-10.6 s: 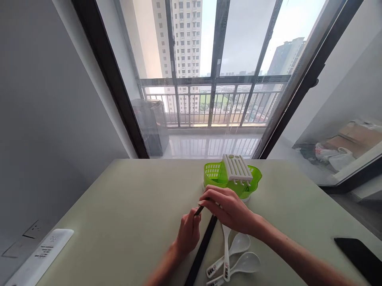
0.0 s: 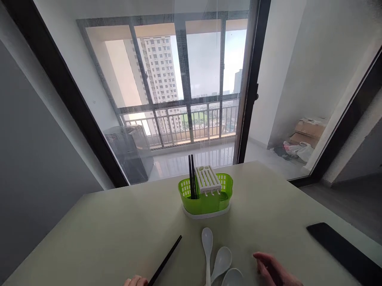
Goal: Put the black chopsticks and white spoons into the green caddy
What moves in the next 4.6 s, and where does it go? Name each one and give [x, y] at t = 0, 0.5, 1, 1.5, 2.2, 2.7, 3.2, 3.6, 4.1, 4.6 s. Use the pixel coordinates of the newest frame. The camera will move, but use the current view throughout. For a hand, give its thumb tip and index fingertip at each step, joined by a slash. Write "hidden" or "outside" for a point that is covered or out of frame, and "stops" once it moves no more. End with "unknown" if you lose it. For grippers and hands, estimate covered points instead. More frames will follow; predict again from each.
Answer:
pair of black chopsticks: hidden hidden hidden [192, 253] [186, 231] [192, 220] [180, 217] [177, 182] [191, 180] [191, 179]

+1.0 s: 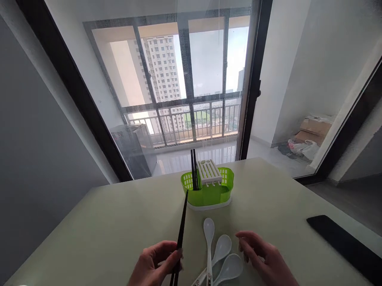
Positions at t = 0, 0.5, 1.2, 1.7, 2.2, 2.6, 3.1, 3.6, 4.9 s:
pair of black chopsticks: hidden [193, 233] [188, 215] [193, 206] [183, 202] [180, 171] [193, 171] stops
white soup spoon: [209, 247] [209, 247] [209, 247] [209, 247] [209, 247] [209, 247] [209, 247] [209, 247] [177, 209]
right hand: [240, 241]/[235, 240] [191, 207]/[184, 220] [208, 210]/[197, 213] [214, 206]/[203, 207] [214, 210]/[201, 206] [214, 221]/[200, 211] [217, 217]/[204, 209] [220, 211]/[209, 205] [224, 203]/[222, 203]

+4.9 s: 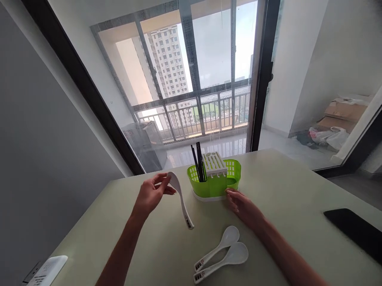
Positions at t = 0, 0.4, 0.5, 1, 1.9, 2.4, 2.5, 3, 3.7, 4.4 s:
white soup spoon: [180, 198] [189, 162] [194, 163] [201, 175] [201, 180] stops
white soup spoon: [220, 245] [220, 245] [220, 245] [220, 245] [230, 236] [217, 238] [201, 227] [180, 168] [192, 175] [192, 179]
left hand: [175, 176]/[173, 177] [178, 155]/[178, 153] [186, 160]/[186, 156] [198, 178]/[200, 173] [234, 240]/[231, 223] [228, 226]/[226, 228] [211, 211]/[214, 211] [170, 166]/[170, 161] [190, 176]/[192, 173] [184, 187]/[182, 179]

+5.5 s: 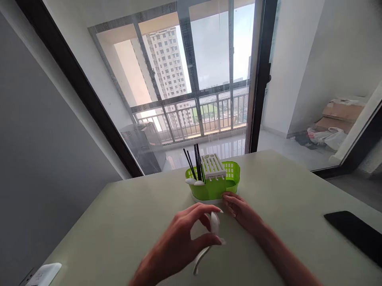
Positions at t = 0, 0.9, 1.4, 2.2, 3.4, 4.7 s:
green plastic caddy: [214, 180] [214, 180] [214, 180] hidden [243, 169] [241, 167]
pair of black chopsticks: [199, 163] [199, 163] [199, 163] [199, 163] [228, 150] [228, 149]
pair of black chopsticks: [190, 164] [190, 164] [190, 164] [190, 164] [218, 153] [219, 152]
white soup spoon: [199, 183] [199, 183] [199, 183] [199, 183] [239, 167] [237, 167]
white soup spoon: [190, 181] [190, 181] [190, 181] [190, 181] [229, 166] [228, 166]
white soup spoon: [211, 238] [179, 167] [184, 173] [186, 176] [223, 161] [220, 161]
left hand: [220, 240]/[218, 213] [185, 168]/[178, 163] [188, 174]/[183, 168] [161, 202]/[167, 205] [165, 206]/[172, 209] [169, 205]/[174, 210]

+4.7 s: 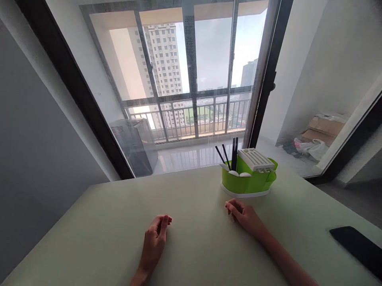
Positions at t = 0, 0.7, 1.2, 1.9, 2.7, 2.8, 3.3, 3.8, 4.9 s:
green plastic caddy: [248, 175] [248, 175] [248, 175] [248, 175] [248, 175] [248, 175] [248, 175] [247, 178] [222, 185]
pair of black chopsticks: [235, 155] [235, 155] [235, 155] [235, 155] [235, 155] [235, 155] [235, 155] [233, 157] [208, 164]
pair of black chopsticks: [224, 157] [224, 157] [224, 157] [224, 157] [224, 157] [224, 157] [224, 157] [222, 159] [196, 166]
white soup spoon: [245, 174] [245, 174] [245, 174] [245, 174] [245, 174] [245, 174] [245, 174] [241, 177] [210, 185]
white soup spoon: [234, 172] [234, 172] [234, 172] [234, 172] [234, 172] [234, 172] [234, 172] [230, 175] [200, 183]
white soup spoon: [225, 167] [225, 167] [225, 167] [225, 167] [225, 167] [225, 167] [225, 167] [222, 168] [193, 176]
right hand: [227, 204]/[227, 211] [228, 204]/[228, 211] [228, 204]/[228, 211] [228, 204]/[228, 212] [256, 195]/[263, 188] [262, 194]/[276, 187] [258, 197]/[265, 183] [258, 196]/[264, 185] [238, 206]/[236, 196]

